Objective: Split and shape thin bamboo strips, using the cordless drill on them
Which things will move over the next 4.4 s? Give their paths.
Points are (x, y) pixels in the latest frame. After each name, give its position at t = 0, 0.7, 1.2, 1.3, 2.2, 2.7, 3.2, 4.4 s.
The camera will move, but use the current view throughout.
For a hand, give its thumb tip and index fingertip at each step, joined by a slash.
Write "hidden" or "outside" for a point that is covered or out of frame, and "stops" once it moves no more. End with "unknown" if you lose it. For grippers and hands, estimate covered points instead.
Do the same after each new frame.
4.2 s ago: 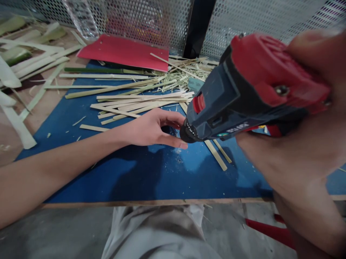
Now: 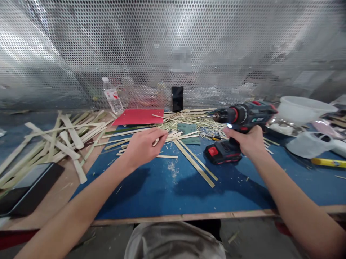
red and dark blue cordless drill: (241, 129) (232, 128) (232, 128) (232, 128) (232, 128) (232, 128) (232, 128) hidden
thin bamboo strip: (158, 156) (158, 156) (150, 158) (150, 153) (148, 154) (146, 160) (147, 164) (138, 157)
left hand: (166, 138)/(169, 137) (157, 140)/(159, 140) (153, 140)/(154, 139) (155, 140)/(157, 139) (169, 151)/(172, 151) (175, 171)/(175, 172) (178, 176)/(177, 177) (168, 155)/(171, 155)
right hand: (224, 131)/(229, 133) (188, 168)/(190, 165) (178, 155)/(178, 156) (179, 152)/(178, 152) (182, 148)/(177, 147) (200, 154)/(192, 152) (251, 138)/(266, 122) unknown

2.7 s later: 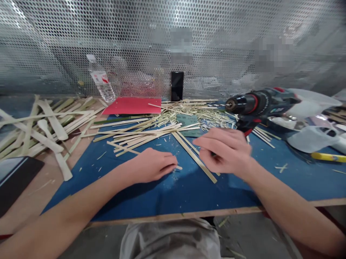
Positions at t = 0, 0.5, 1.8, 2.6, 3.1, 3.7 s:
red and dark blue cordless drill: (253, 114) (253, 114) hidden (252, 120) (257, 117) (258, 104)
thin bamboo strip: (142, 155) (143, 158) (132, 151) (132, 151) stops
left hand: (175, 167)/(174, 168) (178, 172)/(177, 172) (168, 148)/(171, 148) (169, 155)/(172, 156) (173, 147)/(176, 141) (187, 86)/(170, 71)
right hand: (206, 148)/(197, 146) (263, 131)/(281, 114) unknown

